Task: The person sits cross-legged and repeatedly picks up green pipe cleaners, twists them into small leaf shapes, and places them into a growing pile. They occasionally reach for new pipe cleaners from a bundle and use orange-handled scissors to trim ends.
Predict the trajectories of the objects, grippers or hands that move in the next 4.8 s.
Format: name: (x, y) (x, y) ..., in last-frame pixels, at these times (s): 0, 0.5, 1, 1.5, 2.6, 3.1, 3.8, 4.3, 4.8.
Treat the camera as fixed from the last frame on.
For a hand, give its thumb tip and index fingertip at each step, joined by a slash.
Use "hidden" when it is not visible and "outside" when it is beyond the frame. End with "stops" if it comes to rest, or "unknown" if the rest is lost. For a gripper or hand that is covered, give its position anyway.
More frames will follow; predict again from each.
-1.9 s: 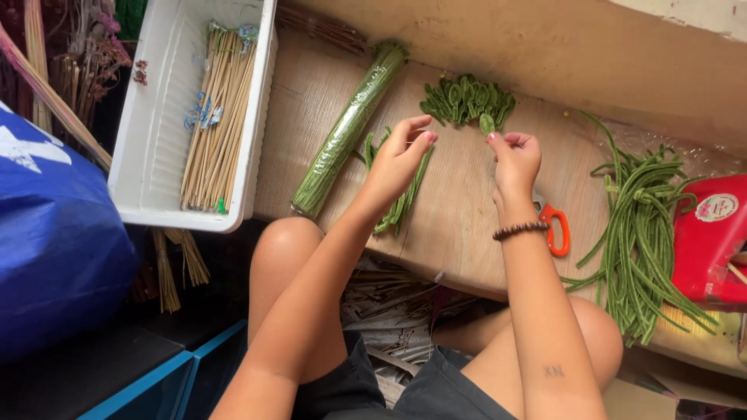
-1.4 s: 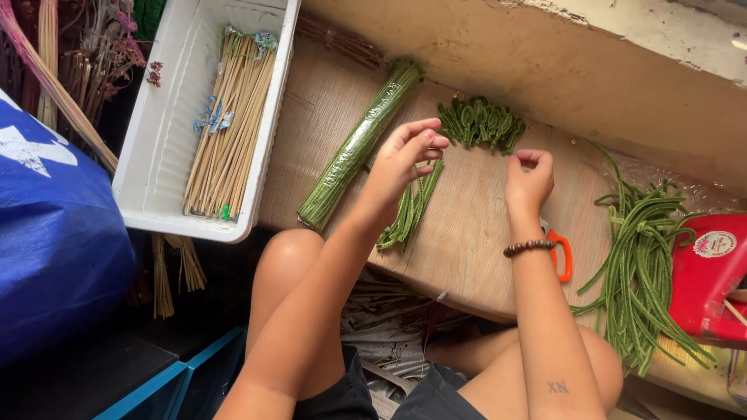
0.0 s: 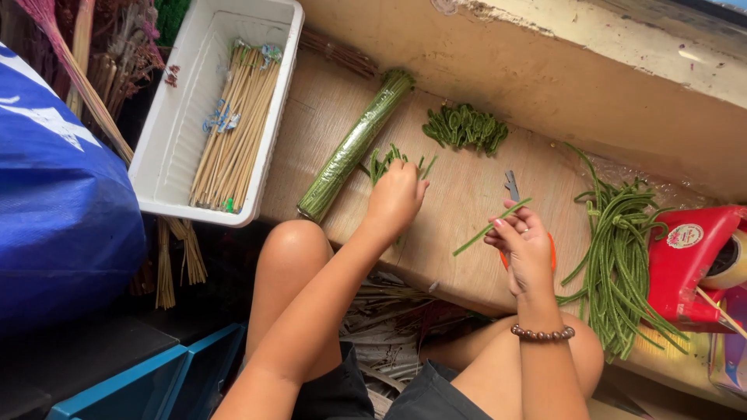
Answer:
short green pipe cleaner: (491, 226) (483, 215) (483, 210) (484, 212) (489, 227) (490, 224) (477, 229) stops
left hand: (427, 187)/(413, 180) (471, 224)/(468, 224) (473, 214)/(475, 214) (475, 215)/(478, 214) (484, 237)/(494, 219) (477, 220)/(484, 215) (471, 234)/(470, 230) (473, 233)/(465, 233) (473, 226)/(467, 231)
right hand: (497, 221)/(508, 206) (496, 215)/(503, 203) (499, 216)/(491, 212) (486, 220)/(483, 216) (494, 233)/(498, 218) (505, 227)/(505, 217) (487, 231)/(487, 223) stops

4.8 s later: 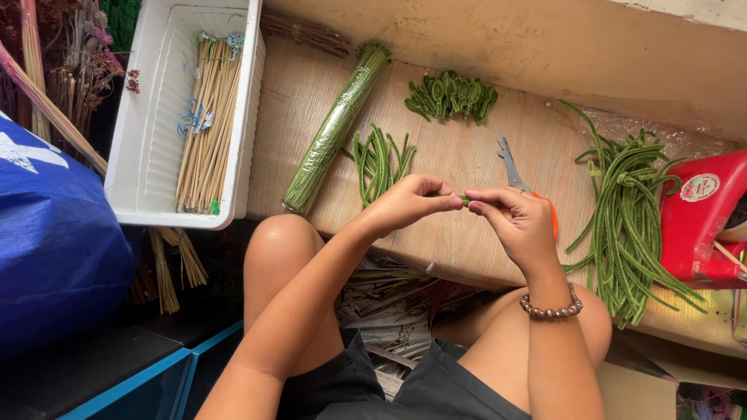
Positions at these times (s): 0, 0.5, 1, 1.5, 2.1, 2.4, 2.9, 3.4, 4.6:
left hand: (458, 201)/(454, 208) (461, 200)/(457, 207) (461, 200)/(463, 205) (462, 200)/(463, 203) (457, 193)/(465, 206) (456, 194)/(464, 203) (451, 193)/(459, 207) (458, 196)/(461, 206) (458, 188)/(454, 188)

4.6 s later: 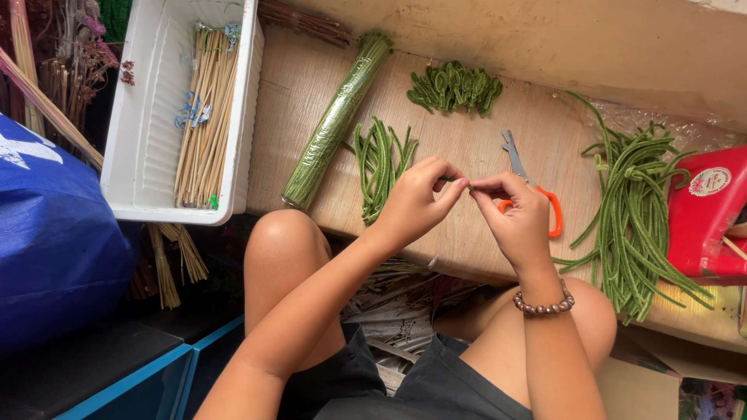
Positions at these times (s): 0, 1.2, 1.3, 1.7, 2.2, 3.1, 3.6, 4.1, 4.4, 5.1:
left hand: (461, 182)/(456, 183) (465, 190)/(467, 162) (468, 191)/(458, 139) (463, 192)/(455, 201) (461, 188)/(454, 195) (462, 193)/(458, 193) (458, 188)/(460, 185) (459, 179)/(457, 177) (452, 171)/(450, 172) (458, 173)/(456, 172)
right hand: (474, 189)/(473, 187) (467, 201)/(466, 199) (472, 201)/(470, 199) (468, 195)/(469, 195) (481, 183)/(469, 173) (473, 199)/(469, 196) (475, 193)/(472, 190) (473, 188)/(475, 190) (472, 184)/(473, 179) (483, 181)/(479, 182)

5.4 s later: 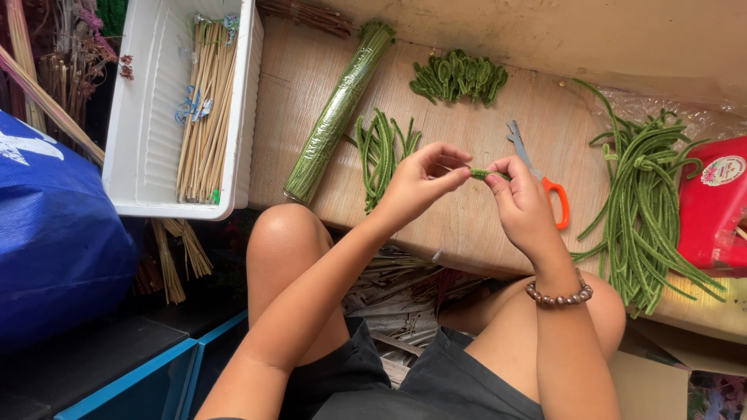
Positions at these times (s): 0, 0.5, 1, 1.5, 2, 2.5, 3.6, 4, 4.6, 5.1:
left hand: (469, 174)/(468, 160) (460, 187)/(457, 187) (468, 183)/(465, 185) (471, 179)/(474, 182) (469, 177)/(473, 178) (457, 181)/(453, 184) (465, 177)/(465, 173) (470, 174)/(467, 171) (468, 169)/(469, 174) (470, 179)/(471, 171)
right hand: (491, 173)/(490, 175) (474, 187)/(479, 184) (482, 178)/(485, 178) (498, 169)/(499, 170) (499, 168)/(497, 170) (485, 175)/(492, 176) (479, 179)/(478, 174) (473, 181)/(479, 175) (473, 174)/(479, 170) (485, 183)/(489, 180)

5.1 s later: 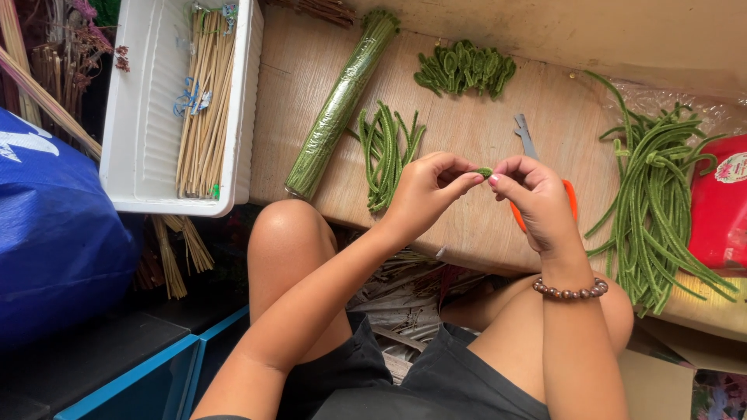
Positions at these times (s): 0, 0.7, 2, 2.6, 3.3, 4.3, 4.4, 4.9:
short green pipe cleaner: (484, 173) (482, 174) (480, 173) (479, 178) (499, 182) (490, 170) stops
left hand: (476, 175)/(477, 168) (475, 178)/(474, 172) (470, 176)/(470, 181) (469, 173)/(470, 178) (481, 181)/(478, 193) (475, 165)/(481, 163) (478, 167)/(484, 167) (476, 167)/(470, 174)

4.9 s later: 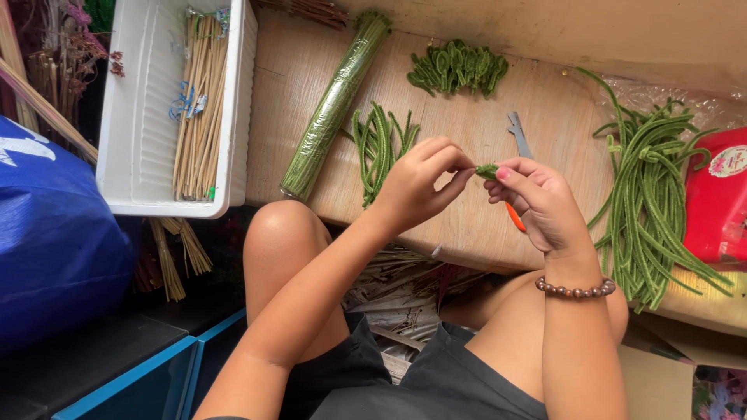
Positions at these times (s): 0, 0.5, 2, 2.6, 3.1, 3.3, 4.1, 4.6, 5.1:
short green pipe cleaner: (487, 171) (482, 171) (476, 156) (464, 162) (471, 162) (476, 163) (474, 162) (470, 161) (475, 168)
left hand: (470, 165)/(464, 171) (467, 174)/(459, 184) (469, 166)/(474, 171) (473, 164)/(471, 156) (464, 154)/(464, 154) (472, 157)/(472, 153) (465, 161)/(464, 165) stops
right hand: (499, 172)/(491, 174) (493, 163)/(492, 172) (481, 165)/(479, 154) (475, 172)/(475, 173) (481, 168)/(483, 169) (482, 163)/(474, 167) (482, 165)/(488, 159) (483, 163)/(485, 163) (483, 172)/(481, 174)

